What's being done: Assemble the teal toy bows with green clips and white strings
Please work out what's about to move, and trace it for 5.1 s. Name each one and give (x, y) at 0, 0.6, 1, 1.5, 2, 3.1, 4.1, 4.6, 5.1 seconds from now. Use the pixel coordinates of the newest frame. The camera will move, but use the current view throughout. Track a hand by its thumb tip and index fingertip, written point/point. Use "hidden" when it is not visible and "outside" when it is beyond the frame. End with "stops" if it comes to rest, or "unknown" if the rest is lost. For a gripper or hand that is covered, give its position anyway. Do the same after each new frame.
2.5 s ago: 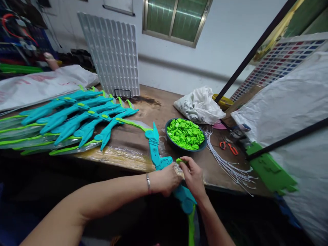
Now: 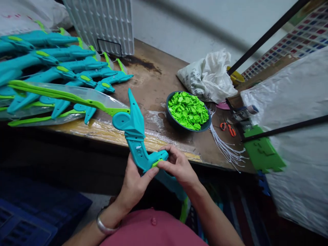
teal toy bow with green tips: (153, 161) (153, 163) (147, 170) (147, 171) (149, 172) (150, 173) (155, 188) (157, 197) (145, 171)
green plastic clip: (157, 163) (157, 168) hidden hidden hidden hidden (155, 196) (156, 205) (145, 172)
green plastic clip: hidden hidden hidden hidden (166, 150) (152, 171) (158, 181) hidden hidden
left hand: (157, 168)/(144, 147) (152, 161)/(155, 155) (149, 156)/(152, 156) (148, 158)/(151, 157) (150, 160)/(151, 159) (154, 162)/(152, 160) (153, 198)/(155, 179) (156, 206)/(156, 193) (146, 170)/(144, 166)
right hand: (157, 163)/(160, 152) (160, 174)/(160, 157) (184, 112)/(184, 113) (188, 113)/(187, 114) (170, 145)/(168, 146) (150, 188)/(148, 177) (157, 201)/(156, 183) (157, 211)/(165, 200) (193, 140)/(195, 144)

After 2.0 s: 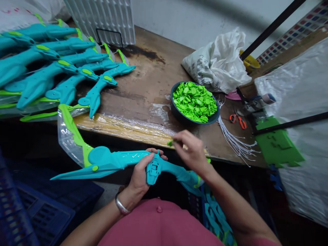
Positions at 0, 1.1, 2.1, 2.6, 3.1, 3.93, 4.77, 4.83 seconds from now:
teal toy bow with green tips: (154, 165) (155, 167) (160, 181) (162, 190) (150, 164) (140, 173) (165, 185) (166, 188)
green plastic clip: hidden hidden (160, 189) (162, 198) (150, 166) (136, 180) (163, 189) (165, 193)
green plastic clip: (171, 143) (157, 164) (163, 174) hidden hidden (144, 168) hidden hidden
white string: hidden hidden hidden hidden hidden (224, 131) (159, 168) (160, 167)
left hand: (155, 153)/(156, 152) (159, 156)/(157, 154) (158, 190)/(160, 172) (162, 199)/(161, 185) (151, 163)/(149, 159) (134, 162)/(141, 164) (163, 173)/(162, 172) (165, 177)/(164, 175)
right hand: (175, 139)/(173, 140) (155, 180)/(153, 170) (162, 194)/(161, 176) (162, 203)/(170, 193) (200, 133)/(201, 138) (225, 133)/(222, 133) (154, 150)/(151, 153) (155, 146)/(151, 148)

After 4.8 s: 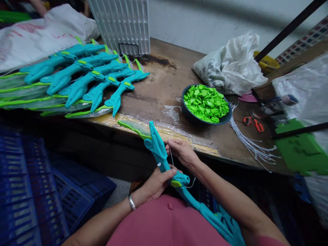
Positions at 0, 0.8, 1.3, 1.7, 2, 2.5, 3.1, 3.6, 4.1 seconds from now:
teal toy bow with green tips: (177, 180) (160, 177) (151, 176) (149, 179) (150, 180) (152, 180) (153, 180) (152, 181) (159, 178)
white string: (172, 161) (263, 128) (230, 151) (223, 149) (229, 149) (226, 150) (224, 152) (224, 152) hidden
right hand: (168, 141)/(164, 144) (255, 133)/(248, 127) (233, 153)/(227, 149) (224, 153)/(220, 148) (232, 153)/(226, 149) (228, 154)/(223, 151) (228, 154)/(223, 157) (226, 153)/(222, 157) (217, 151)/(213, 153)

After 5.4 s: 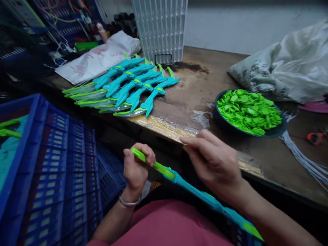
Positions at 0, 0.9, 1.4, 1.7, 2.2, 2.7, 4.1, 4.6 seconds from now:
teal toy bow with green tips: (210, 202) (164, 172) (166, 171) (165, 166) (163, 157) (164, 155) (195, 196) (202, 188)
white string: (183, 145) (140, 177) (142, 182) (141, 181) (141, 174) (142, 175) (188, 158) (189, 152)
left hand: (125, 148)/(148, 155) (119, 173)/(144, 177) (123, 173)/(146, 178) unknown
right hand: (190, 145)/(182, 144) (150, 182)/(144, 173) (151, 180)/(148, 180) (145, 181)/(145, 179) (150, 177)/(143, 174) (148, 176)/(144, 176) (183, 121)/(182, 131) (174, 139)/(176, 141)

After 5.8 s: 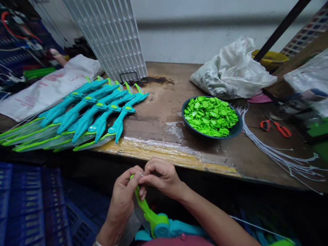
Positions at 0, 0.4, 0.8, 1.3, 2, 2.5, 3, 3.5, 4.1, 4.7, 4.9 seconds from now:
teal toy bow with green tips: (192, 231) (191, 229) (190, 229) (190, 227) (188, 230) (183, 231) (141, 206) (140, 207) (186, 230) stops
white string: (241, 221) (237, 219) (215, 207) (216, 207) (225, 215) (239, 223) (153, 188) (152, 186) (236, 224) (235, 227) (232, 226)
left hand: (141, 172)/(142, 183) (142, 173)/(144, 181) (143, 172)/(144, 177) (144, 171)/(145, 177) (144, 173)/(146, 178) (145, 173)/(146, 180) (145, 172)/(148, 179) (145, 174)/(147, 179) stops
right hand: (140, 180)/(146, 181) (144, 178)/(147, 179) (148, 178)/(150, 182) (149, 175)/(148, 180) (150, 175)/(151, 178) (148, 179)/(146, 182) (154, 173)/(152, 174) (153, 169)/(152, 171) (146, 175)/(150, 181) (141, 174)/(149, 177) (143, 174)/(147, 181)

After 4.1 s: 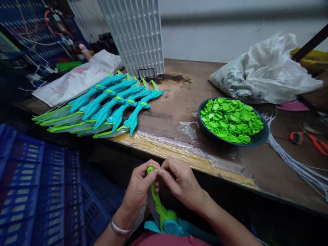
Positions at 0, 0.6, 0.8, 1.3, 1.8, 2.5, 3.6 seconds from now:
white string: (259, 240) (258, 243) (253, 240) (245, 230) (255, 239) (244, 232) (259, 240)
right hand: (160, 170)/(163, 177) (156, 169)/(162, 173) (157, 169)/(160, 176) (163, 173)/(160, 178) (164, 172)/(165, 179) (164, 178)/(157, 175) (162, 173)/(163, 178)

